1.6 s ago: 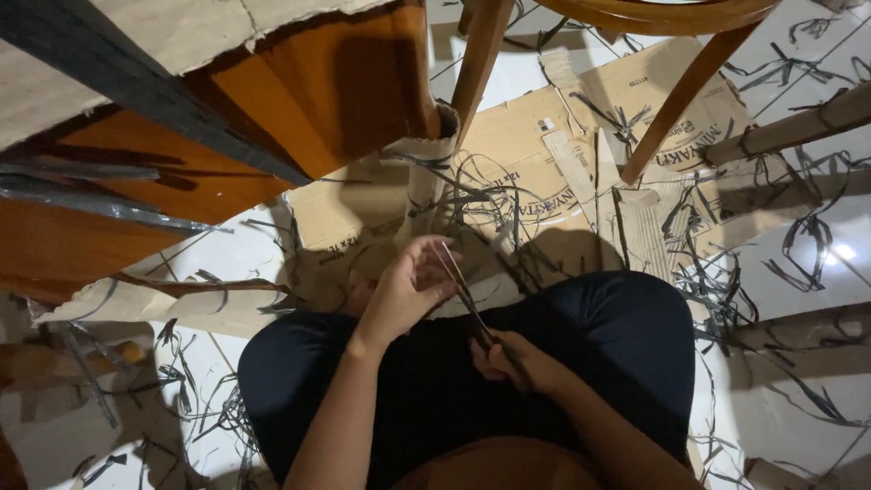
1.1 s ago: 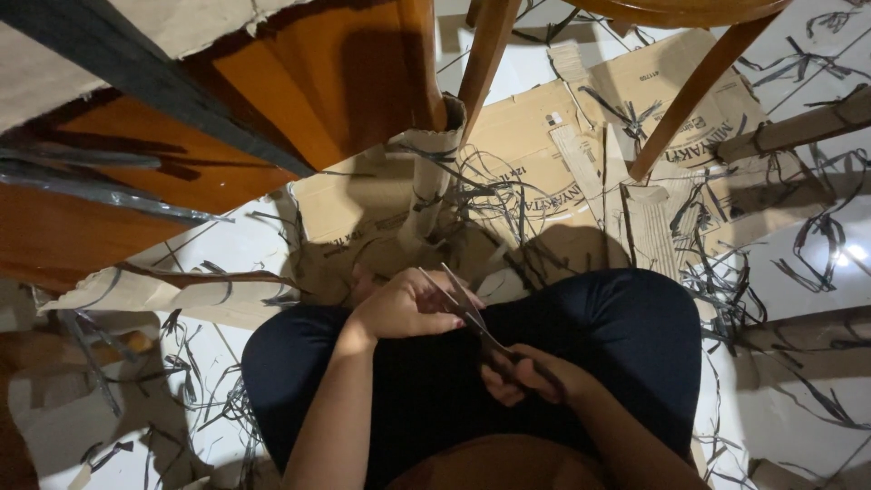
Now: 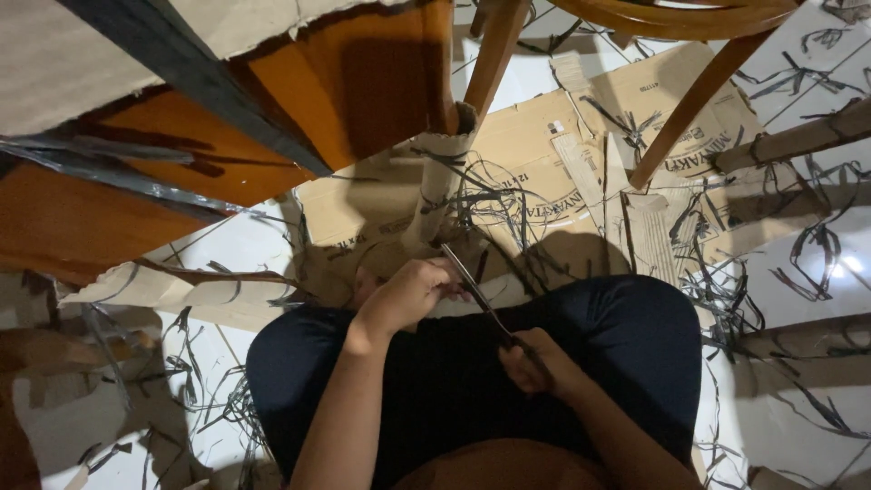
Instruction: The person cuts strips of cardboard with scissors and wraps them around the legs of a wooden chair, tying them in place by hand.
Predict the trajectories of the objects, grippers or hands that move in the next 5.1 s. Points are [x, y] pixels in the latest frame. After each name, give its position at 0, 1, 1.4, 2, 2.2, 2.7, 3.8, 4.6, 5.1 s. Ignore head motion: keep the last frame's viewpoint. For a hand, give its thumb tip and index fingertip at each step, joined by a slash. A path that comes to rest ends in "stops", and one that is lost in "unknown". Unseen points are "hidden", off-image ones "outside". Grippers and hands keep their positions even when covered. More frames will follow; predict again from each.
metal scissors with dark handles: [491, 314] [525, 230] stops
black plastic raffia strip: [456, 286] [487, 302] [478, 287] [475, 260] [476, 263] [479, 266] stops
left hand: [454, 289]/[444, 303] [481, 299]/[494, 302] [480, 298]/[476, 290] [476, 257]/[468, 240] [484, 261]/[475, 240] [480, 258]/[478, 245] [489, 259]/[481, 250] stops
right hand: [502, 334]/[516, 368] [518, 260]/[530, 261] [497, 262]/[491, 247] [489, 274]/[485, 274] [488, 277]/[487, 280] [486, 274]/[488, 282] [485, 273]/[485, 280] [484, 261]/[481, 273] [485, 259]/[482, 270]

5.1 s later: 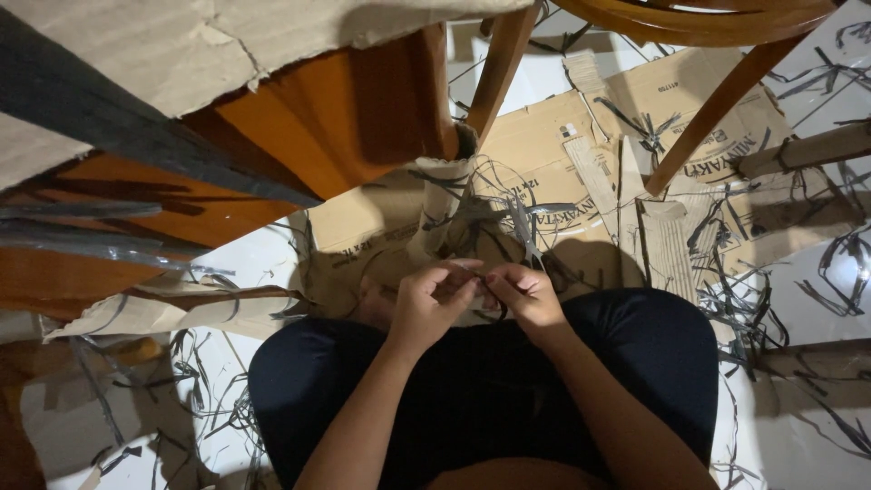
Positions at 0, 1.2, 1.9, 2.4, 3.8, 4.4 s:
black plastic raffia strip: [485, 283] [478, 280] [482, 281] [479, 285] [461, 287] [467, 283]
left hand: [485, 280]/[480, 276] [483, 285]/[465, 257] [474, 280]/[467, 261] [467, 283]/[459, 275] [458, 294]/[451, 284] [460, 295]/[457, 273]
right hand: [486, 277]/[483, 289] [482, 277]/[482, 273] [491, 275]/[484, 278] [483, 275]/[481, 271] [465, 290]/[462, 284] [474, 288]/[464, 289]

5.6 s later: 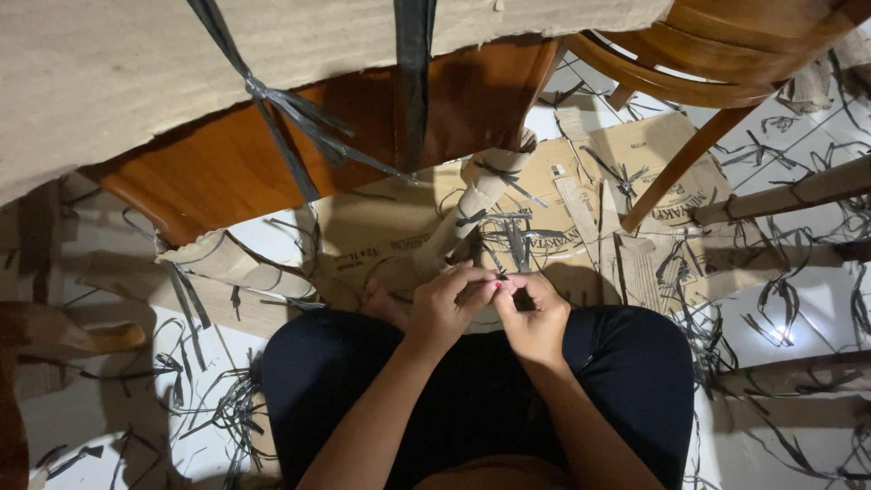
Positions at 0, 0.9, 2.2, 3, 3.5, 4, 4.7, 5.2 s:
black plastic raffia strip: [499, 275] [499, 285] [520, 283] [546, 274] [540, 275] [512, 275] [531, 290] [515, 277]
black plastic raffia strip: hidden hidden [451, 273] [461, 270] [441, 272] [411, 277] [427, 338] [478, 334]
left hand: [495, 280]/[492, 272] [494, 290]/[490, 275] [446, 250]/[468, 275] [480, 285]/[469, 289] [457, 260]/[469, 273] [397, 238]/[409, 260] [460, 280]/[461, 286] [491, 349]/[469, 315]
right hand: [504, 281]/[504, 289] [503, 286]/[499, 268] [536, 265]/[536, 272] [574, 245]/[558, 258] [560, 253]/[553, 275] [503, 281]/[501, 269] [530, 271]/[522, 274] [514, 251]/[513, 247]

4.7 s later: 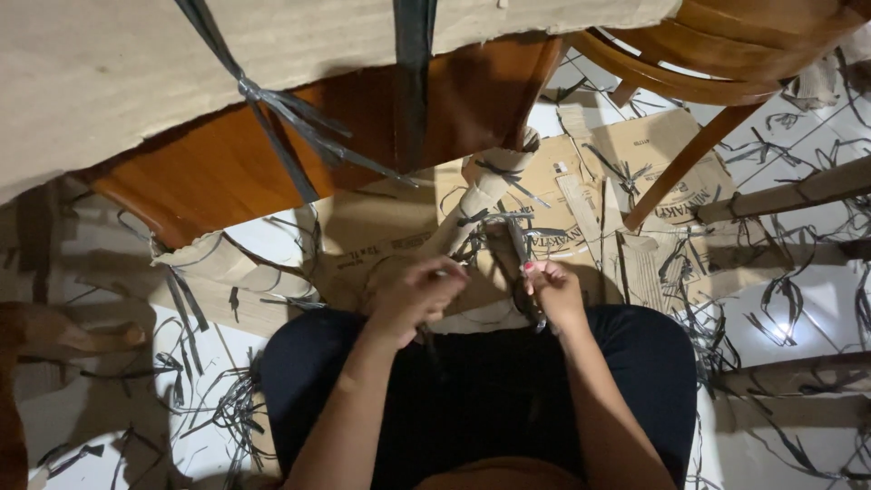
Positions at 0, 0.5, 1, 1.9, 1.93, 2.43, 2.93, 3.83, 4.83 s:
black plastic raffia strip: [532, 289] [516, 276] [493, 228] [464, 247] [463, 248] [451, 259] [452, 259] [460, 263] [453, 264]
black plastic raffia strip: [427, 338] [479, 333] [474, 349] stops
left hand: [461, 280]/[462, 286] [491, 350]/[470, 315] [447, 268]/[442, 244] [454, 251]/[441, 243] [453, 252]/[441, 243] [430, 249]/[426, 245] [463, 285]/[454, 271] [447, 277]/[458, 262] [448, 288]/[452, 298]
right hand: [531, 269]/[524, 273] [516, 250]/[514, 245] [476, 228]/[476, 230] [463, 246]/[461, 242] [462, 245]/[460, 243] [453, 246]/[451, 259] [449, 259]/[448, 260] [464, 288]/[467, 285] [458, 269]/[449, 263]

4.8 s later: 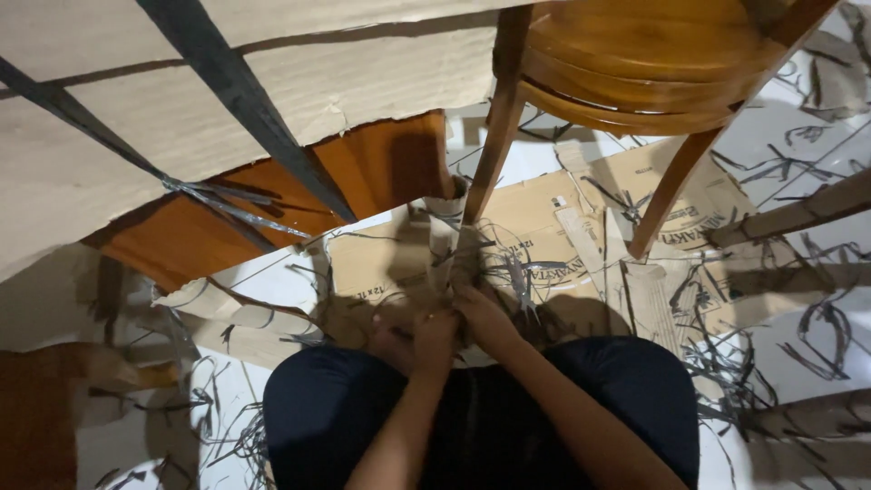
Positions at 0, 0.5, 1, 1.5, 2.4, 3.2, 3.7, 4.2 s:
black plastic raffia strip: [450, 297] [448, 313] [448, 305] [449, 315] [446, 304] [438, 293] [431, 302] [449, 303]
left hand: [449, 321]/[453, 329] [437, 307]/[448, 301] [446, 305]/[451, 304] [445, 314]/[446, 310] [427, 316]/[431, 304] [403, 304]/[402, 307] [425, 315]/[411, 313] [441, 297]/[440, 300]
right hand: [453, 301]/[447, 296] [457, 312]/[453, 308] [455, 306]/[449, 304] [451, 322]/[446, 312] [476, 292]/[472, 290] [457, 280]/[458, 283] [460, 275]/[462, 278] [465, 300]/[462, 302]

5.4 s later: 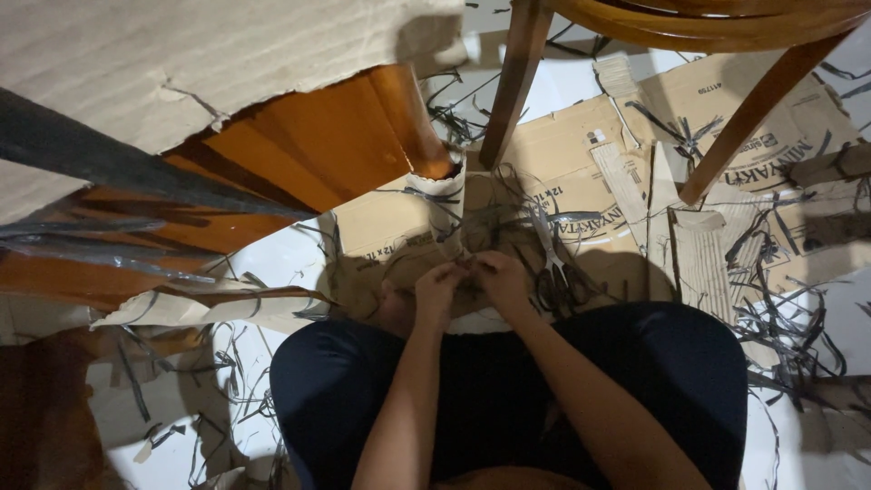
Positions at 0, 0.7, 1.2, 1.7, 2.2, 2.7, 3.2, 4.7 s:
left hand: [466, 266]/[462, 265] [462, 269]/[455, 266] [457, 272]/[453, 268] [458, 267]/[457, 269] [455, 269]/[452, 270] [446, 264]/[445, 267] [438, 268]/[438, 272] [451, 312]/[446, 296]
right hand: [471, 263]/[469, 258] [465, 267]/[464, 261] [459, 263]/[463, 262] [466, 262]/[471, 262] [466, 282]/[462, 266] [478, 265]/[470, 258] [486, 258]/[479, 255] [484, 284]/[478, 266]

